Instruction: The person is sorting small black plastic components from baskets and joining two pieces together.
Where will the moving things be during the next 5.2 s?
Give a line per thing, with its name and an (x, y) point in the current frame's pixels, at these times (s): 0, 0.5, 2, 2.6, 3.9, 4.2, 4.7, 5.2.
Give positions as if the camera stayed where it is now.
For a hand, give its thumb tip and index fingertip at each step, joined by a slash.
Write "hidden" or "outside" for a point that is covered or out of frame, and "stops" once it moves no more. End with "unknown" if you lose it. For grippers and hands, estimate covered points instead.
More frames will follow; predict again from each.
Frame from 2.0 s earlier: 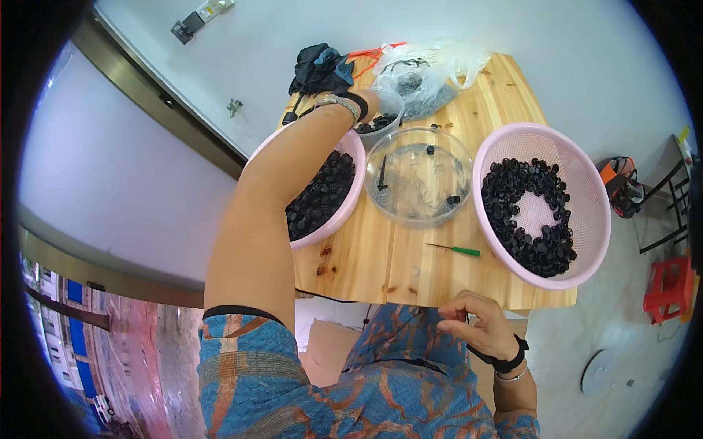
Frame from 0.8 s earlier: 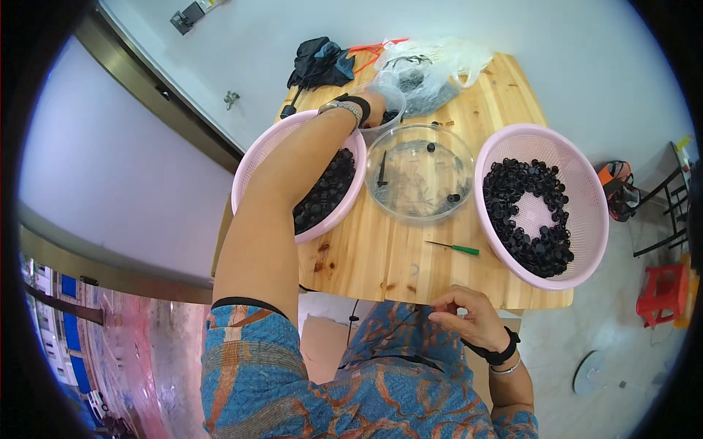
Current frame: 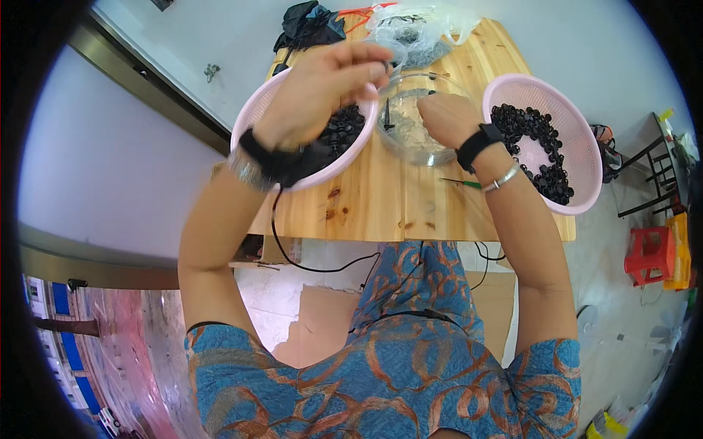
small black plastic cap: hidden (374, 238) (396, 252) (400, 207) (428, 220) (437, 229) (440, 240) (445, 250)
small metal spring: hidden hidden hidden (425, 197) (456, 226) (454, 232) hidden hidden
left hand: (378, 70)/(389, 60) (367, 241)/(378, 232) (388, 252)/(397, 246) (392, 217)/(398, 195) (413, 227)/(425, 213) (422, 236)/(431, 220) (426, 249)/(432, 229) (435, 256)/(440, 236)
right hand: (432, 115)/(432, 115) (437, 129)/(437, 122) (409, 126)/(410, 124) (436, 203)/(429, 195) (468, 227)/(465, 220) (466, 234)/(462, 226) (461, 249)/(459, 241) (462, 259)/(461, 248)

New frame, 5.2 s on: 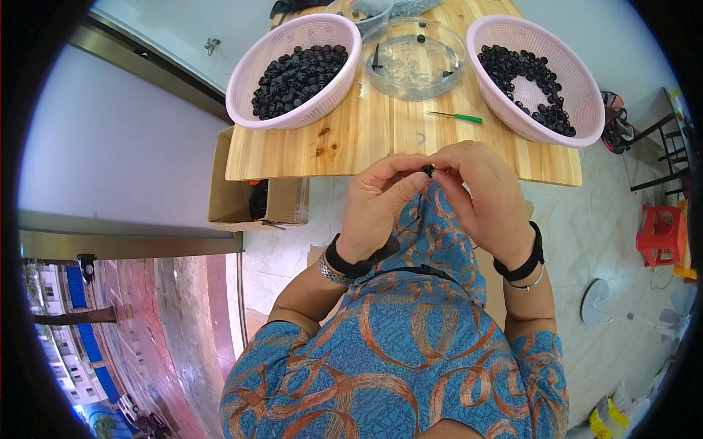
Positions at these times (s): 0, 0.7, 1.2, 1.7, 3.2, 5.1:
small black plastic cap: (428, 170) (458, 168) (497, 173) (520, 179) (560, 212) (470, 195)
small metal spring: hidden (459, 167) (498, 171) (522, 177) (562, 210) (461, 192)
left hand: (419, 177)/(425, 158) (444, 169)/(451, 160) (481, 173)/(488, 161) (501, 177)/(511, 172) (510, 85)/(513, 81) (434, 189)/(443, 160)
right hand: (447, 178)/(444, 163) (461, 183)/(463, 160) (496, 185)/(500, 162) (512, 189)/(522, 168) (561, 221)/(562, 205) (469, 208)/(475, 185)

